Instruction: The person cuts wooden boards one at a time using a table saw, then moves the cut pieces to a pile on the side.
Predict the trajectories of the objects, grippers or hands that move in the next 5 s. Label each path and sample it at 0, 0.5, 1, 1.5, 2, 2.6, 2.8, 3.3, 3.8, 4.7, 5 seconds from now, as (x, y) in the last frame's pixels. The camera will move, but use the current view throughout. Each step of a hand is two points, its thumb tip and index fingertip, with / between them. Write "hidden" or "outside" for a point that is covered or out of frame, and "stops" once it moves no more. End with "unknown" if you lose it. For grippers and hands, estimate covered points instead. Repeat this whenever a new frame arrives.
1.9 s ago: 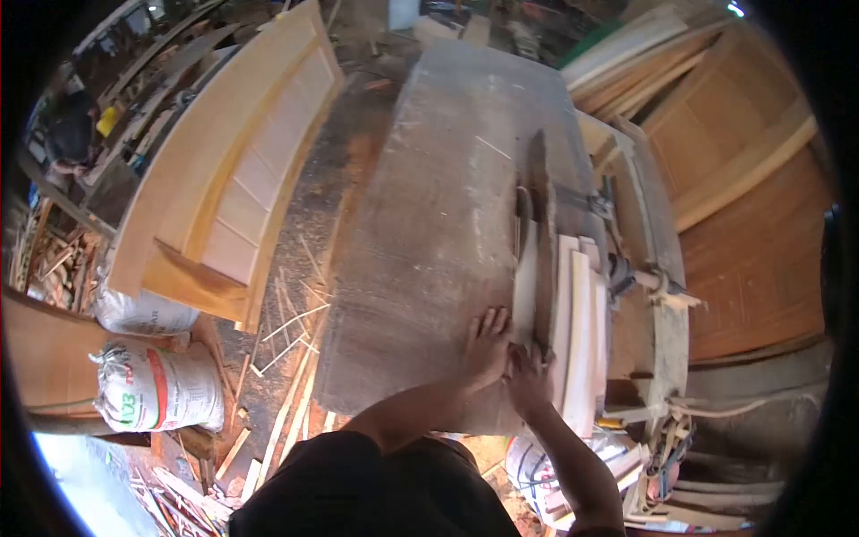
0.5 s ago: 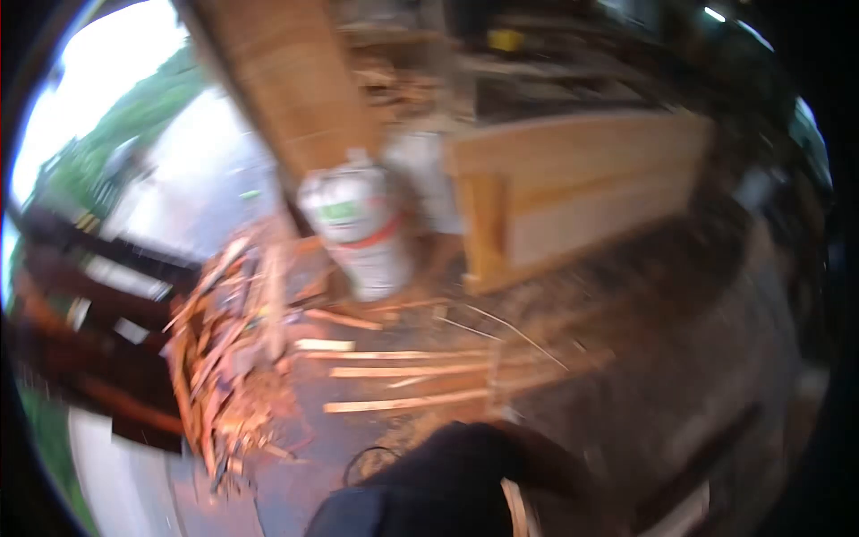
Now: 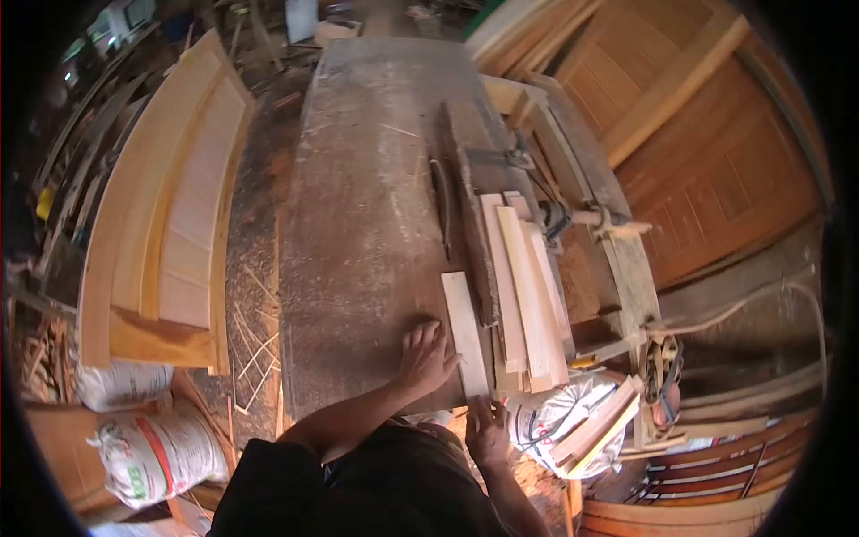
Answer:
pale wooden board: (464, 336) (463, 299) (460, 274) (459, 252) (466, 328) (453, 335) (459, 347) (530, 291) stops
pink and yellow wooden board: hidden hidden hidden hidden hidden hidden hidden (640, 438) (617, 432) (474, 312) (470, 294)
thin wood offcut strip: hidden hidden hidden hidden (453, 318) (453, 318) (453, 318) (441, 349) hidden hidden hidden
left hand: (458, 357)/(444, 326) (466, 322)/(452, 293) (462, 328)/(454, 303) (459, 311)/(449, 287) (466, 409)/(469, 381) (460, 401)/(461, 371) (438, 407)/(439, 377) (446, 445)/(449, 404) (352, 417)/(345, 385) (466, 342)/(453, 313) (462, 323)/(452, 296)
right hand: (471, 416)/(472, 399) (466, 379)/(471, 360) (462, 365)/(466, 339) (470, 338)/(466, 311) (463, 432)/(475, 403) (476, 415)/(480, 409) (503, 439)/(502, 432) (602, 414)/(606, 411) (581, 461)/(588, 467) (468, 399)/(481, 381) (466, 382)/(474, 364)

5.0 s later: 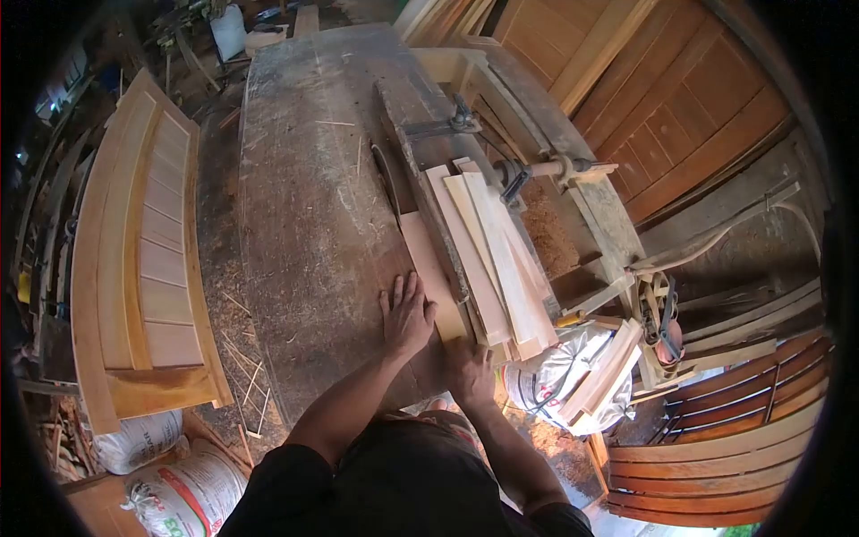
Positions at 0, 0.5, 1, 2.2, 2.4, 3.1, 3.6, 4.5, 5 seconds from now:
pink and yellow wooden board: (432, 275) (430, 249) (441, 255) (422, 329) (418, 301) (432, 310) (433, 277) (419, 246) (409, 218)
left hand: (433, 305)/(417, 279) (427, 313)/(421, 296) (427, 306)/(416, 279) (415, 350)/(430, 345) (382, 300)/(399, 303) (426, 345)/(407, 312) (440, 314)/(422, 288) (436, 306)/(422, 288) (421, 279)/(413, 266)
right hand: (451, 363)/(455, 344) (447, 335)/(447, 328) (438, 337)/(439, 334) (464, 442)/(462, 424) (443, 423)/(446, 390) (459, 398)/(459, 374) (457, 367)/(453, 346) (456, 342)/(444, 319) (437, 305)/(430, 280)

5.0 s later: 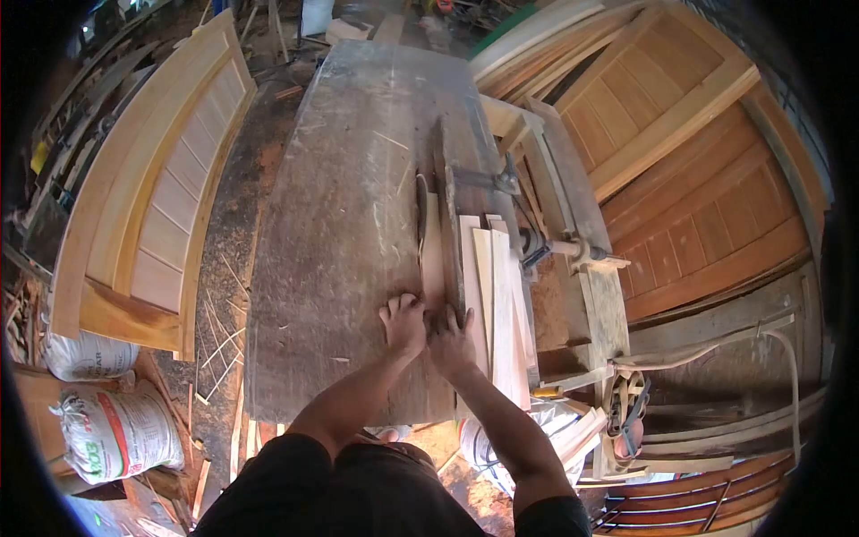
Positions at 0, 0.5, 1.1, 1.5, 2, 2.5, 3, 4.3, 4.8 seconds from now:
pink and yellow wooden board: (432, 255) (434, 281) (488, 337) (484, 320) stops
pinkish wooden board: hidden hidden hidden (573, 443) (572, 443) (427, 352) (434, 321) (431, 259) (434, 359)
left hand: (424, 314)/(421, 300) (426, 346)/(426, 326) (483, 388)/(471, 346) (488, 388)/(483, 352) (435, 392)/(434, 373) (424, 375)/(408, 337) (432, 345)/(421, 313) (429, 331)/(418, 299) (414, 426)/(419, 401)
right hand: (432, 343)/(432, 318) (426, 376)/(432, 351) (479, 441)/(503, 423) (533, 463)/(549, 470) (522, 481)/(525, 479) (427, 436)/(431, 412) (425, 404)/(440, 382) (430, 345)/(439, 332) (416, 442)/(438, 414)

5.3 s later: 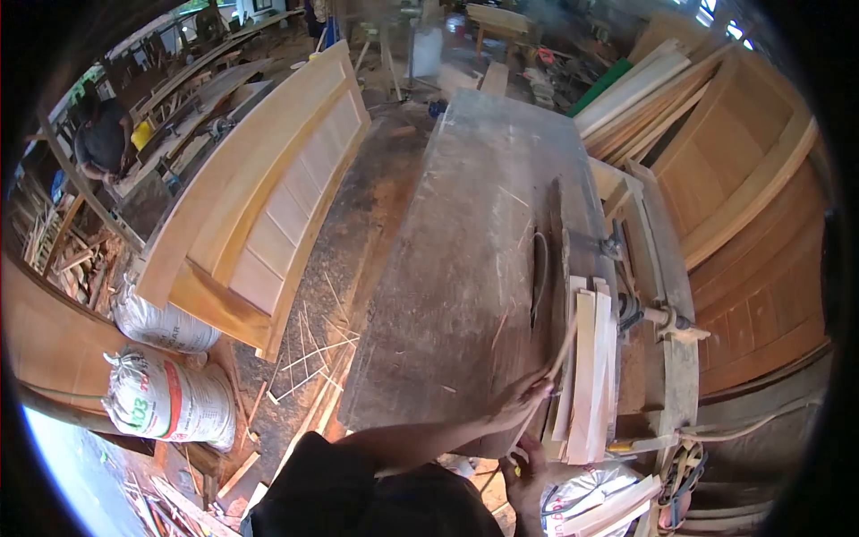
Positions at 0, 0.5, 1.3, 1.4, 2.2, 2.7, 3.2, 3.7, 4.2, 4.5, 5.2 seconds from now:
pinkish wooden board: (548, 380) (491, 396) (531, 371) (533, 367) (536, 344) (539, 312) (522, 408) (592, 376) (593, 367) stops
light tan wooden board: hidden hidden hidden hidden hidden hidden hidden (654, 504) (630, 505) (621, 507) (545, 390)
thin wood offcut strip: hidden hidden hidden hidden hidden (534, 295) (534, 295) (501, 383) hidden hidden hidden
left hand: (545, 387)/(552, 369) (512, 454)/(535, 448) (529, 397)/(527, 374) (531, 392)/(528, 369) (528, 392)/(530, 372) (530, 363)/(531, 347) (502, 472)/(512, 451) (515, 450)/(530, 426) (334, 365)/(325, 346) (362, 369)/(359, 350) (512, 412)/(506, 385)
right hand: (497, 462)/(517, 438) (522, 471)/(538, 450) (518, 435)/(528, 419) (520, 429)/(534, 413) (526, 433)/(532, 407) (535, 386)/(537, 365) (497, 488)/(528, 461) (569, 474)/(602, 450) (589, 519)/(596, 527) (573, 521)/(578, 525) (512, 469)/(528, 449)

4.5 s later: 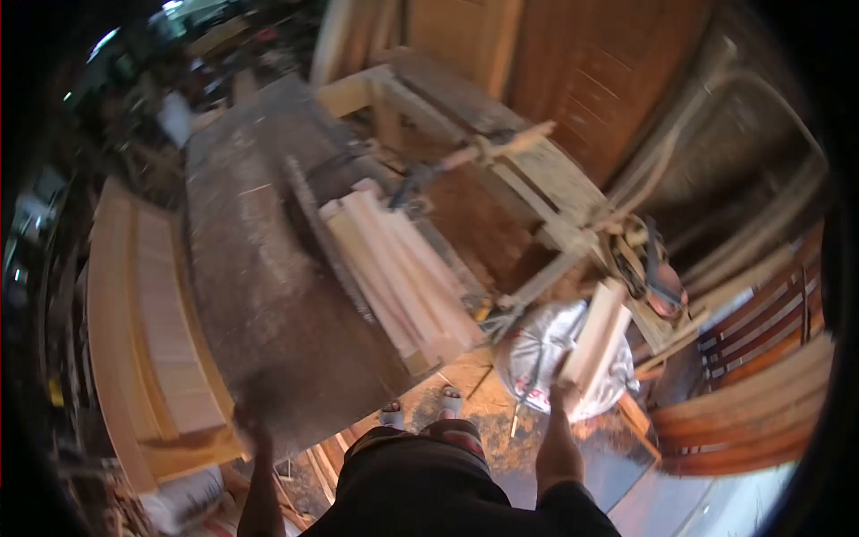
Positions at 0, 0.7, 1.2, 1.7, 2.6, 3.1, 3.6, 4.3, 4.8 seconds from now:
light tan wooden board: (591, 338) (332, 331) (334, 315) (317, 285) (300, 252) (348, 347) (312, 382) (340, 328) (338, 304)
left hand: (249, 415)/(238, 403) (345, 363)/(324, 346) (358, 345)/(338, 326) (351, 341)/(334, 321) (335, 318)/(321, 296) (374, 408)/(368, 386) (336, 399)/(350, 369) (351, 347)/(332, 329) (343, 322)/(326, 307)
right hand: (554, 385)/(566, 383) (383, 412)/(377, 386) (387, 396)/(377, 371) (359, 356)/(358, 337) (343, 319)/(347, 305) (385, 421)/(390, 387) (356, 425)/(346, 406) (380, 401)/(373, 386) (376, 374)/(372, 355)

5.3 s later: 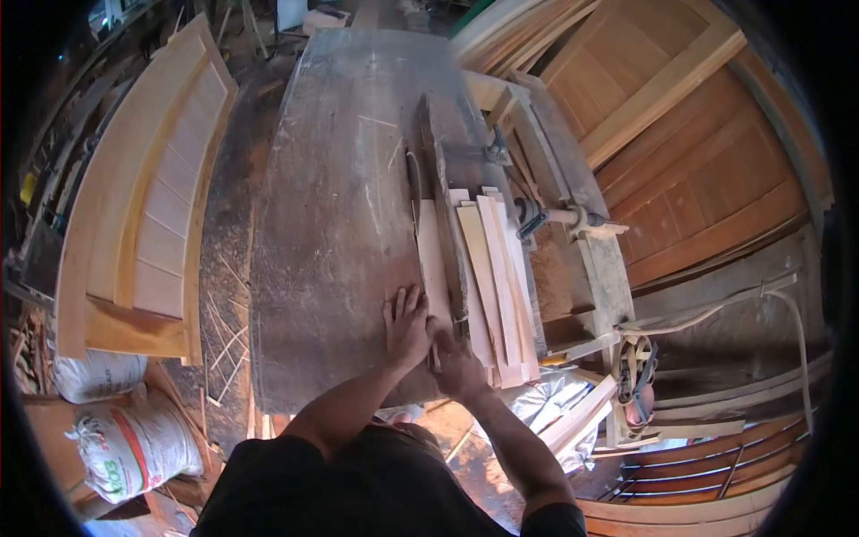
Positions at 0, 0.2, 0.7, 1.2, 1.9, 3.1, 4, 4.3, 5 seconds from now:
light tan wooden board: (432, 263) (434, 262) (429, 237) (436, 316) (470, 271) stops
pale pink wooden board: hidden hidden hidden hidden (613, 412) (610, 406) (435, 310) (438, 313) (437, 300)
thin wood offcut strip: hidden hidden hidden (421, 301) (323, 379) hidden hidden hidden hidden
left hand: (431, 320)/(423, 297) (431, 317)/(423, 295) (428, 298)/(419, 277) (442, 386)/(441, 365) (308, 365)/(301, 347) (412, 380)/(407, 352) (440, 380)/(427, 351) (437, 346)/(423, 316) (434, 323)/(423, 299)
right hand: (438, 360)/(437, 335) (443, 357)/(435, 329) (437, 326)/(434, 301) (436, 413)/(454, 388) (577, 387)/(584, 380) (565, 441)/(574, 442) (436, 417)/(467, 386) (439, 404)/(454, 381) (441, 406)/(440, 381)

